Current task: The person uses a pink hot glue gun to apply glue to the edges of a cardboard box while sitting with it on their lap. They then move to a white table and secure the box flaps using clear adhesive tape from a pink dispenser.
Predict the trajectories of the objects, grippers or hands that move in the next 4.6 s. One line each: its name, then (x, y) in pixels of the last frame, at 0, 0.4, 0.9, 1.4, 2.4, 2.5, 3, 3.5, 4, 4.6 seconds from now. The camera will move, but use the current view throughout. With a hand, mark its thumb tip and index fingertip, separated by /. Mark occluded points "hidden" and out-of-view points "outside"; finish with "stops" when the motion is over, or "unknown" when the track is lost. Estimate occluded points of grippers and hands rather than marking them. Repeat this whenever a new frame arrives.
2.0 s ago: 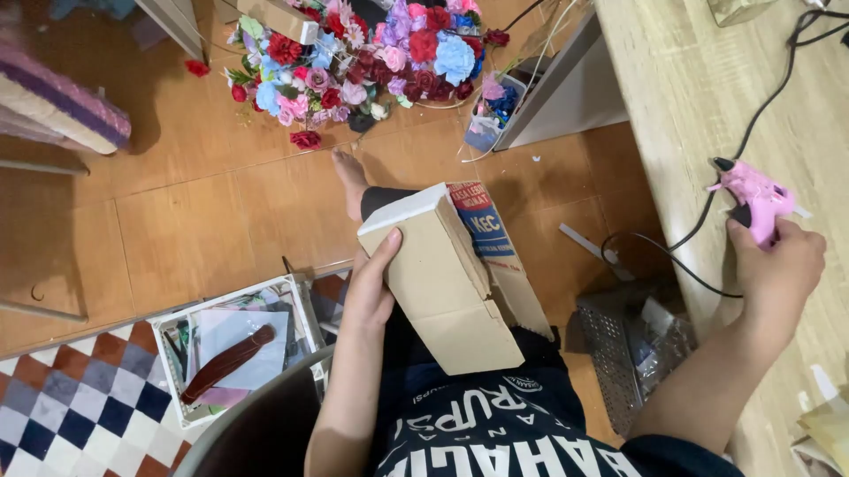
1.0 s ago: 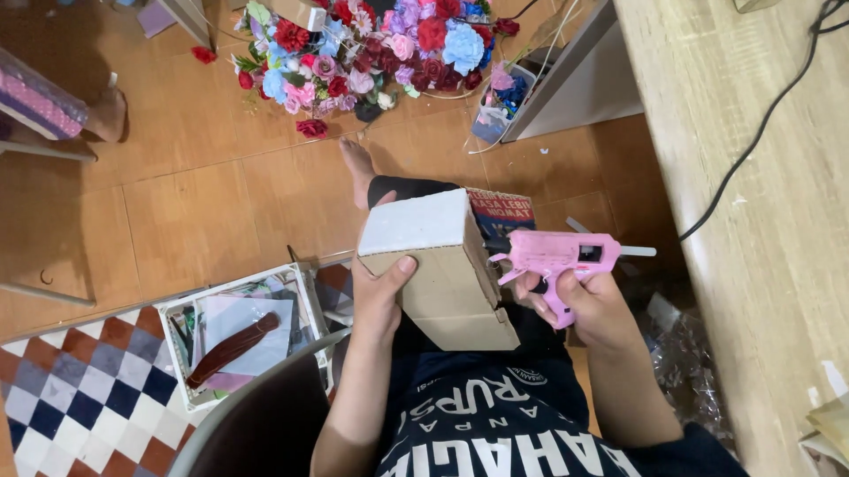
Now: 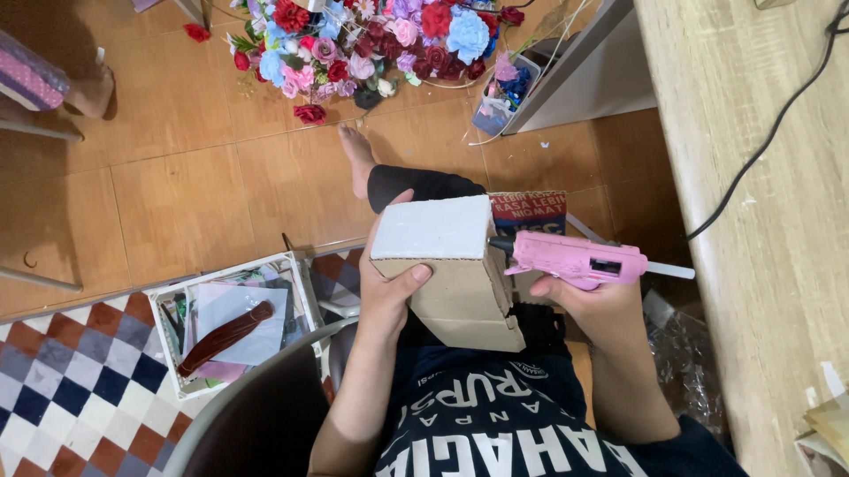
cardboard box with white foam end: (451, 273) (452, 271) (449, 269) (446, 269) (440, 264) (439, 264) (431, 260) (438, 260) (442, 265) (434, 263)
pink hot glue gun: (576, 261) (574, 244) (567, 245) (566, 269) (561, 259) (560, 260) (554, 263) (564, 270) (554, 286) (552, 269)
left hand: (429, 269)/(401, 192) (431, 277)/(397, 194) (423, 276)/(393, 195) (410, 272)/(388, 190) (416, 293)/(380, 195) (411, 291)/(378, 196) (395, 290)/(369, 193) (402, 270)/(378, 188) (402, 262)/(385, 189) (390, 264)/(372, 190)
right hand: (521, 286)/(541, 266) (513, 248)/(534, 235) (510, 247)/(530, 232) (495, 285)/(533, 276) (507, 273)/(525, 252) (509, 272)/(524, 256) (506, 275)/(531, 268) (519, 284)/(529, 265) (506, 305)/(536, 297) (494, 285)/(520, 274)

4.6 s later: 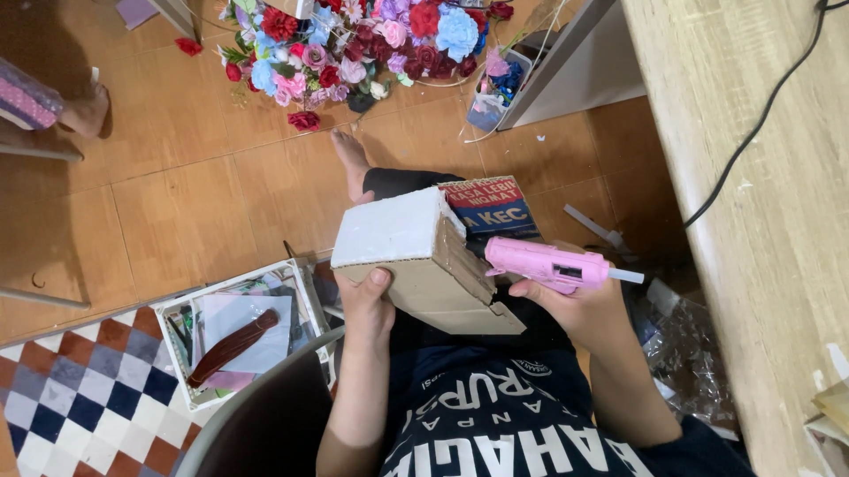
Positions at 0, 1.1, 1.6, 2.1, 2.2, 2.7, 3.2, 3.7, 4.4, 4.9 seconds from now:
cardboard box with white foam end: (427, 265) (423, 264) (421, 260) (418, 260) (418, 260) (417, 260) (411, 255) (411, 256) (406, 249) (401, 245)
pink hot glue gun: (545, 265) (540, 267) (540, 285) (561, 273) (560, 272) (558, 271) (558, 271) (541, 278) (542, 286) (553, 278)
left hand: (381, 269)/(362, 195) (374, 263)/(355, 201) (364, 256)/(351, 200) (361, 253)/(349, 204) (360, 245)/(346, 210) (359, 246)/(348, 218) (335, 237)/(331, 216) (342, 239)/(334, 218) (326, 239)/(323, 216) (316, 238)/(319, 215)
right hand: (488, 284)/(513, 272) (490, 288)/(510, 264) (505, 316)/(530, 294) (521, 299)/(549, 288) (520, 298)/(547, 284) (522, 296)/(543, 276) (517, 300)/(533, 270) (500, 303)/(531, 297) (501, 315)/(539, 303) (513, 299)/(557, 301)

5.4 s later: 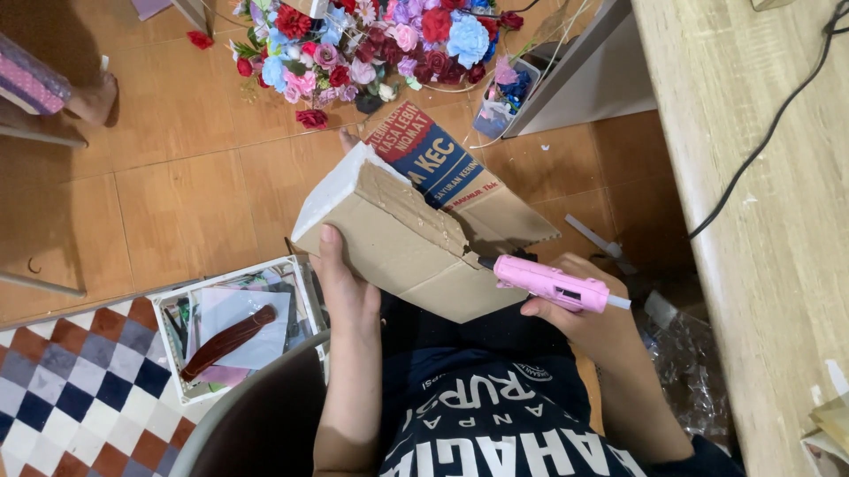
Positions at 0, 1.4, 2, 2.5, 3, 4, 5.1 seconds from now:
cardboard box with white foam end: (405, 228) (379, 214) (370, 210) (357, 208) (337, 208) (449, 247) (451, 269)
pink hot glue gun: (549, 285) (551, 278) (552, 276) (552, 278) (608, 249) (795, 194) (808, 195)
left hand: (323, 214)/(322, 214) (265, 211)/(293, 202) (252, 208)/(282, 200) (230, 213)/(266, 201) (208, 215)/(245, 193) (367, 204)/(391, 179) (423, 264)/(386, 195)
right hand: (519, 308)/(548, 302) (520, 301)/(557, 296) (525, 299)/(561, 291) (526, 296)/(558, 283) (581, 282)/(607, 259) (792, 214)/(833, 211) (563, 326)/(500, 216)

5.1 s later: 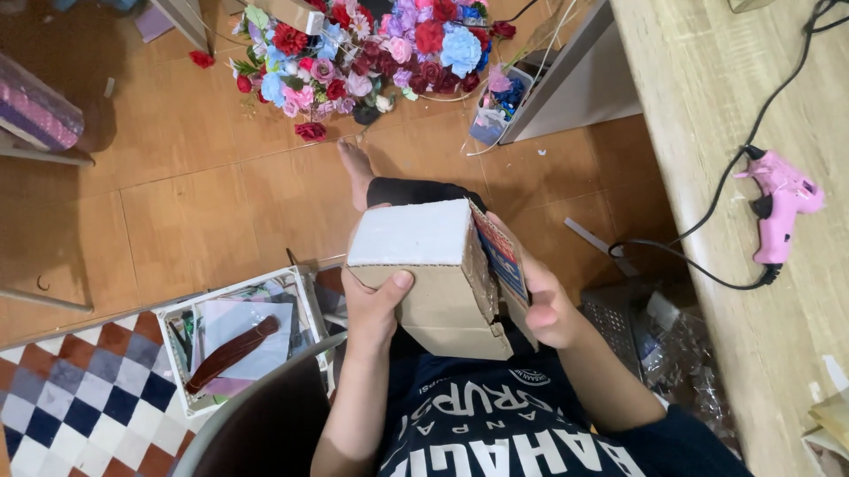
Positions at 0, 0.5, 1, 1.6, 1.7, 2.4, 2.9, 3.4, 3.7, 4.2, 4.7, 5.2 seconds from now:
cardboard box with white foam end: (438, 276) (435, 277) (440, 281) (449, 285) (450, 295) (457, 310) (443, 314) (441, 315) (439, 282) (444, 270) stops
left hand: (410, 271)/(375, 205) (428, 284)/(373, 211) (437, 275)/(381, 219) (474, 326)/(376, 256) (485, 339)/(391, 271) (478, 354)/(395, 285) (462, 361)/(384, 291) (465, 359)/(384, 291) (451, 317)/(389, 262) (456, 286)/(383, 241) (435, 252)/(384, 219) (432, 252)/(382, 220)
right hand: (546, 329)/(484, 222) (537, 359)/(486, 233) (509, 385)/(492, 240) (481, 334)/(517, 236) (490, 332)/(514, 236) (500, 349)/(518, 249) (517, 347)/(501, 257) (499, 351)/(497, 259) (482, 305)/(494, 228) (466, 278)/(491, 204) (470, 264)/(485, 205) (473, 254)/(474, 205)

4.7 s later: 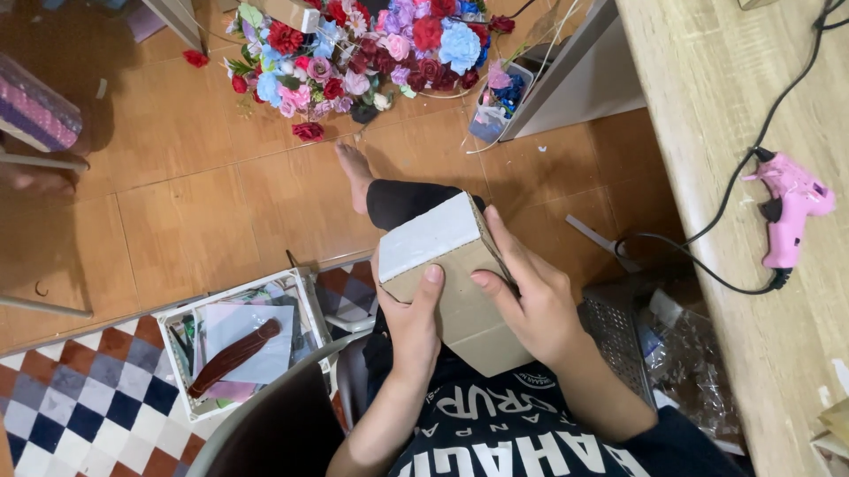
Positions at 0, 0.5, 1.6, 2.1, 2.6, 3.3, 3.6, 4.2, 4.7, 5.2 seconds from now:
cardboard box with white foam end: (458, 282) (454, 281) (439, 268) (441, 268) (431, 253) (477, 252) (484, 242) (467, 246) (470, 251) (475, 180)
left hand: (441, 262)/(388, 228) (438, 262)/(386, 228) (396, 237)/(373, 243) (389, 224)/(374, 233) (332, 196)/(365, 207) (394, 255)/(367, 203) (477, 264)/(414, 212) (470, 251)/(430, 231) (448, 272)/(447, 267) (513, 322)/(494, 276)
right hand: (478, 274)/(493, 213) (481, 264)/(482, 214) (467, 265)/(471, 223) (463, 269)/(470, 225) (534, 274)/(539, 218) (549, 218)/(532, 192) (526, 214)/(516, 184) (545, 233)/(522, 199) (532, 265)/(526, 238) (516, 232)/(531, 205)

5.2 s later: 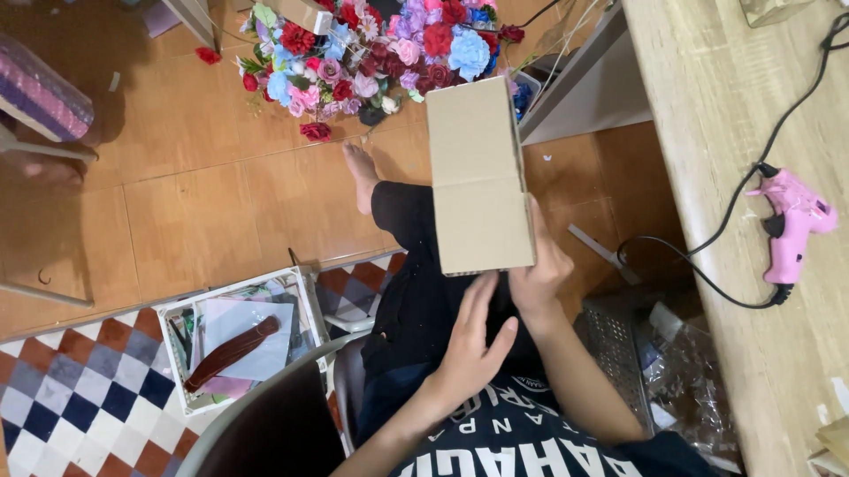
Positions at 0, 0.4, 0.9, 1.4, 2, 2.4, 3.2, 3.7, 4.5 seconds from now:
cardboard box with white foam end: (480, 179) (469, 204) (458, 217) (483, 251) (463, 243) (465, 240) (476, 241) (476, 230) (474, 242)
left hand: (513, 320)/(495, 275) (543, 318)/(497, 235) (530, 322)/(504, 241) (464, 354)/(464, 312) (478, 307)/(474, 255) (475, 270)/(475, 244) (401, 236)/(374, 198) (434, 279)/(421, 256) (427, 286)/(423, 274)
right hand: (518, 232)/(535, 206) (510, 249)/(517, 225) (483, 302)/(504, 243) (508, 289)/(496, 237) (482, 285)/(479, 245) (476, 273)/(477, 244) (488, 277)/(500, 243) (493, 269)/(505, 238) (482, 280)/(508, 204)

